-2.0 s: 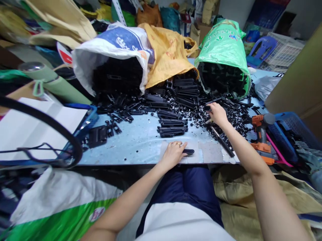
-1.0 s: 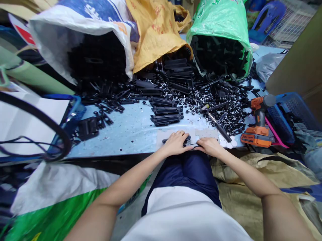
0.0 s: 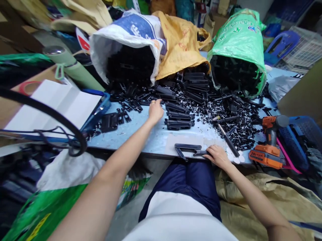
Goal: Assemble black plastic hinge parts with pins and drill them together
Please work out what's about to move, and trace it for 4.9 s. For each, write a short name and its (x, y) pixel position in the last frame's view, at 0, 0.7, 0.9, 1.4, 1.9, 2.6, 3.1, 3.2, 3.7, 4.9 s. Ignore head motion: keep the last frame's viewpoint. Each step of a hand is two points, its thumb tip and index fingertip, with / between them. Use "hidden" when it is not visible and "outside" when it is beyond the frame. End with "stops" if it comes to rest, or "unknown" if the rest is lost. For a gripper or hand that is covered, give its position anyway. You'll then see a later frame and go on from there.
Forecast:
left hand: (162, 108)/(165, 105) (163, 113)/(164, 112) (158, 114)/(161, 114) (161, 108)/(161, 105) (166, 127)/(167, 125) (174, 148)/(177, 144) (189, 155)/(192, 147) (193, 152)/(192, 144) (191, 141)/(184, 145) unknown
right hand: (203, 156)/(206, 153) (204, 128)/(202, 126) (205, 138)/(203, 137) (202, 146)/(200, 149) (203, 145)/(201, 148) (199, 147)/(198, 149) (200, 156)/(199, 147) (201, 155)/(207, 149) (195, 156)/(202, 146) (195, 178)/(184, 168)

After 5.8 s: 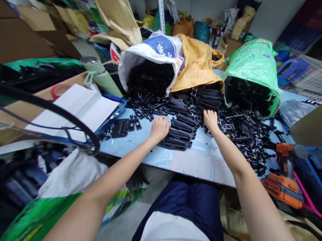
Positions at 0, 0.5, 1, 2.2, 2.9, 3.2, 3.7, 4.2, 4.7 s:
black plastic hinge channel: (207, 114) (205, 124) (208, 156) (212, 163) (199, 176) (201, 166) (196, 164) (192, 167) (200, 166)
short black plastic hinge link: hidden (158, 114) (184, 150) (203, 160) hidden hidden hidden hidden (191, 171)
left hand: (169, 124)/(170, 119) (160, 116)/(159, 112) (186, 154)/(185, 151) (202, 164)/(204, 156) (191, 168)/(198, 158) (192, 164)/(197, 160) (200, 169)/(201, 161) (203, 179)/(199, 167) (208, 149)/(210, 144)
right hand: (205, 115)/(204, 111) (205, 123)/(207, 117) (207, 156)/(210, 144) (206, 166)/(203, 151) (216, 150)/(217, 145) (236, 136)/(252, 133) (211, 180)/(214, 176) (211, 179)/(212, 174) (214, 176)/(216, 172)

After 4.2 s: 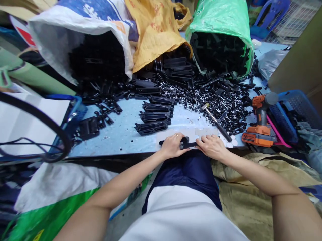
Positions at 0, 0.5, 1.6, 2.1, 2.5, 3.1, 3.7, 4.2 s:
black plastic hinge channel: (175, 141) (183, 138) stops
thin black plastic hinge arm: (193, 144) (197, 141) (201, 142) (201, 142) (201, 142) (201, 142) (201, 142) (197, 142)
left hand: (190, 149)/(185, 139) (190, 121)/(192, 117) (170, 129)/(172, 131) (170, 133)/(171, 133) (170, 138)/(174, 133) (170, 139)/(168, 135) (176, 142)/(175, 146) (186, 144)/(186, 135)
right hand: (196, 146)/(197, 142) (200, 143)/(203, 140) (222, 109)/(223, 108) (199, 135)/(197, 134) (196, 135)/(194, 138) (177, 139)/(170, 134) (172, 140)/(168, 135) (197, 144)/(202, 135)

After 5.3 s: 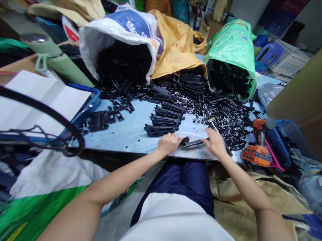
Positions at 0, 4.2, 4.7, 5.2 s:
orange and gray cordless drill: (260, 141) hidden (171, 89) (162, 99)
left hand: (183, 139)/(175, 140) (191, 123)/(185, 112) (191, 122)/(185, 112) (184, 138)/(179, 125)

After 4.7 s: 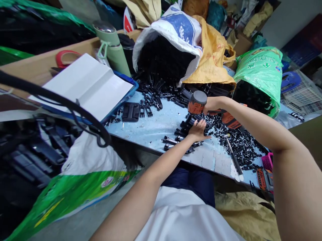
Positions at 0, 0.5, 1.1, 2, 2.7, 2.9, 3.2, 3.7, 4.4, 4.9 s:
orange and gray cordless drill: (213, 110) (207, 118) (199, 129) (234, 122) (232, 125) (230, 127) (229, 133) (223, 139) (214, 148) (261, 168)
left hand: (211, 136)/(205, 123) (204, 150)/(199, 135) (204, 149)/(201, 135) (198, 131)/(193, 122) (198, 126)/(200, 119) (197, 127)/(199, 121) (198, 139)/(196, 132) (189, 155)/(190, 137) (187, 155)/(188, 143) (188, 155)/(188, 139)
right hand: (201, 117)/(204, 115) (200, 126)/(201, 126) (193, 138)/(194, 137) (219, 127)/(221, 123) (222, 131)/(224, 129) (220, 133)/(222, 132) (221, 138)/(220, 137) (216, 146)/(215, 146) (209, 158)/(206, 155) (254, 155)/(254, 153)

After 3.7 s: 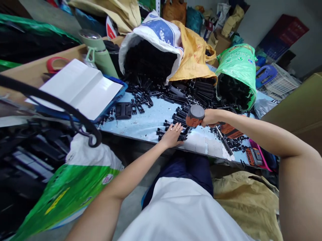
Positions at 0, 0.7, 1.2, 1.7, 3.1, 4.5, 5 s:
orange and gray cordless drill: (210, 120) (203, 128) (248, 144) (257, 149) (253, 148) hidden hidden
bunch of assembled black hinges: (177, 125) (177, 125) (177, 125) (177, 125) (177, 125) (185, 122) (184, 122)
left hand: (184, 142)/(183, 127) (182, 143)/(182, 133) (183, 142)/(181, 129) (175, 137)/(171, 130) (166, 135)/(164, 135) (183, 118)/(171, 117) (183, 117)/(173, 116)
right hand: (204, 127)/(204, 128) (199, 136)/(197, 136) (240, 134)/(240, 133) (254, 137)/(261, 141) (250, 137)/(256, 137) (181, 116)/(183, 111) (182, 117)/(184, 113)

